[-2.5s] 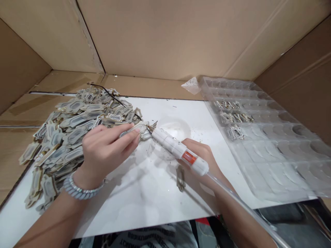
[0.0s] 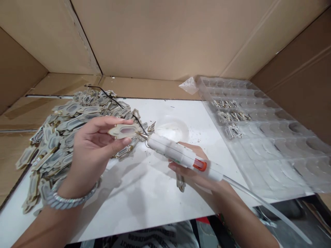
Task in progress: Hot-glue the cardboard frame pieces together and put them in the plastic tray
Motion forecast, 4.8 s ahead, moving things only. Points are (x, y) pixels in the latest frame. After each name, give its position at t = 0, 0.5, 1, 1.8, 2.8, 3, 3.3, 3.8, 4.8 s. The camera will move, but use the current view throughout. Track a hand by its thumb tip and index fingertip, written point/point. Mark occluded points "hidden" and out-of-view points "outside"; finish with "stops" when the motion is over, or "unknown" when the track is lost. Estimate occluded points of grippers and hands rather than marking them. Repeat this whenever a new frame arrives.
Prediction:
white hot glue gun: (181, 154) (181, 152) (180, 151) (179, 149) (193, 133) (195, 131) (193, 132) (192, 132) (171, 150)
ornate cardboard frame piece: (180, 180) (180, 180) (180, 180) (180, 180) (180, 180) (180, 180) (179, 180) (162, 159) (132, 131)
left hand: (132, 139)/(123, 123) (134, 140)/(125, 124) (134, 140)/(126, 124) (133, 137)/(124, 124) (143, 146)/(146, 140) (166, 178)/(182, 178) (172, 182)/(184, 172) (154, 161)/(162, 159) (132, 138)/(133, 141)
right hand: (167, 164)/(176, 164) (168, 161)/(179, 163) (168, 160)/(180, 164) (167, 158)/(180, 161) (178, 141)/(182, 146) (179, 140)/(183, 146) (179, 141)/(183, 147) (179, 142)/(183, 148) (169, 156)/(175, 162)

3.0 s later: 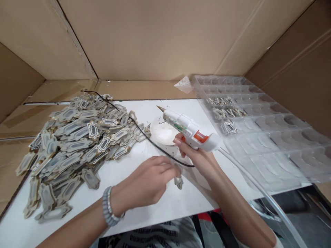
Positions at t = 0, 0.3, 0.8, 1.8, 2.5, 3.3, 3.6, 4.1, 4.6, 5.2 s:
white hot glue gun: (189, 130) (187, 130) (186, 131) (167, 149) (167, 149) (181, 136) (184, 136) (179, 148) (175, 155) (170, 163)
ornate cardboard frame piece: (178, 179) (176, 179) (158, 158) (127, 133) (126, 133) (158, 155) (160, 158) (157, 175) (117, 131) (113, 135)
left hand: (164, 177)/(179, 176) (170, 181)/(181, 170) (150, 161)/(159, 159) (128, 140)/(129, 143) (128, 140)/(129, 142) (154, 163)/(144, 159) (153, 154)/(149, 152) (157, 165)/(169, 159) (114, 134)/(113, 119) (113, 141)/(108, 123)
right hand: (173, 138)/(179, 145) (173, 140)/(178, 145) (173, 140)/(178, 146) (165, 155)/(171, 161) (165, 154)/(173, 162) (164, 157)/(160, 146) (164, 160)/(164, 149) (160, 178)/(168, 173) unknown

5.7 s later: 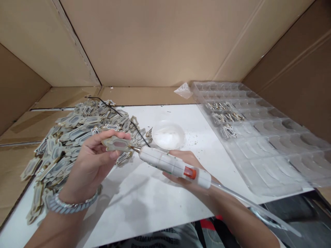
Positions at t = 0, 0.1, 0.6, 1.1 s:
white hot glue gun: (172, 165) (172, 165) (172, 165) (174, 155)
ornate cardboard frame piece: (118, 144) (117, 144) (116, 144) (113, 136)
left hand: (122, 152)/(111, 133) (124, 153)/(113, 133) (121, 153)/(109, 135) (120, 139)/(113, 125)
right hand: (164, 172)/(175, 174) (165, 172)/(176, 174) (164, 172)/(177, 174) (165, 163)/(178, 167)

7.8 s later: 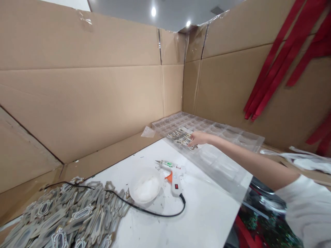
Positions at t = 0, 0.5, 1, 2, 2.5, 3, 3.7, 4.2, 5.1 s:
ornate cardboard frame piece: hidden hidden hidden hidden outside outside outside outside (171, 246)
ornate cardboard frame piece: hidden hidden hidden hidden (171, 246) (164, 247) stops
right hand: (186, 144)/(188, 142) (166, 246)/(170, 243) outside outside (179, 239)/(171, 233) outside outside outside outside

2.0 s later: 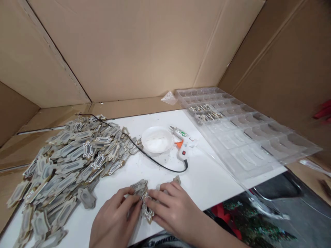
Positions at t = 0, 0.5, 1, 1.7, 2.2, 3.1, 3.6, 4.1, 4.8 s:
ornate cardboard frame piece: (138, 187) (137, 188) (135, 185) (136, 187) (141, 192) (144, 185) stops
ornate cardboard frame piece: (148, 209) (158, 211) (156, 213) hidden hidden (154, 195) (154, 195) (156, 195) (155, 190)
ornate cardboard frame piece: hidden (142, 196) (145, 194) (144, 190) (151, 188) (163, 184) stops
ornate cardboard frame piece: hidden (168, 184) (161, 182) stops
clear plastic film strip: (132, 210) (128, 203) (130, 201) (122, 206) (112, 208) (111, 220) (130, 224) (131, 226) hidden
left hand: (139, 201)/(139, 199) (131, 193)/(132, 180) (139, 195)/(135, 184) (126, 212)/(127, 197) (119, 217)/(123, 202) (111, 231)/(118, 213) (129, 235)/(135, 218) (120, 243)/(130, 234) (137, 197)/(141, 191)
right hand: (150, 214)/(145, 202) (172, 183)/(167, 177) (161, 212)/(156, 202) (141, 198)/(138, 184) (144, 199)/(142, 196) (132, 241)/(132, 220) (146, 244)/(142, 239) (165, 203)/(159, 203) (160, 197)/(157, 197)

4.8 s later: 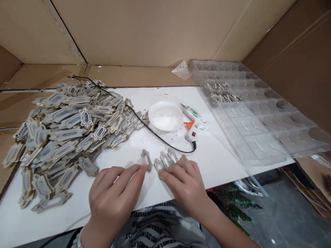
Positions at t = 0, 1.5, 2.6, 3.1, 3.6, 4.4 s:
ornate cardboard frame piece: (159, 167) (151, 161) (148, 157) stops
clear plastic film strip: hidden (103, 188) (116, 191) (114, 194) (115, 199) (109, 201)
left hand: (140, 171)/(145, 167) (100, 186)/(106, 168) (111, 211)/(115, 194) (101, 221)/(112, 213) (123, 215)/(127, 217) (165, 164)/(168, 165)
right hand: (164, 174)/(160, 173) (155, 173)/(153, 162) (132, 206)/(131, 187) (129, 213)/(124, 206) (174, 182)/(166, 180) (179, 163)/(173, 162)

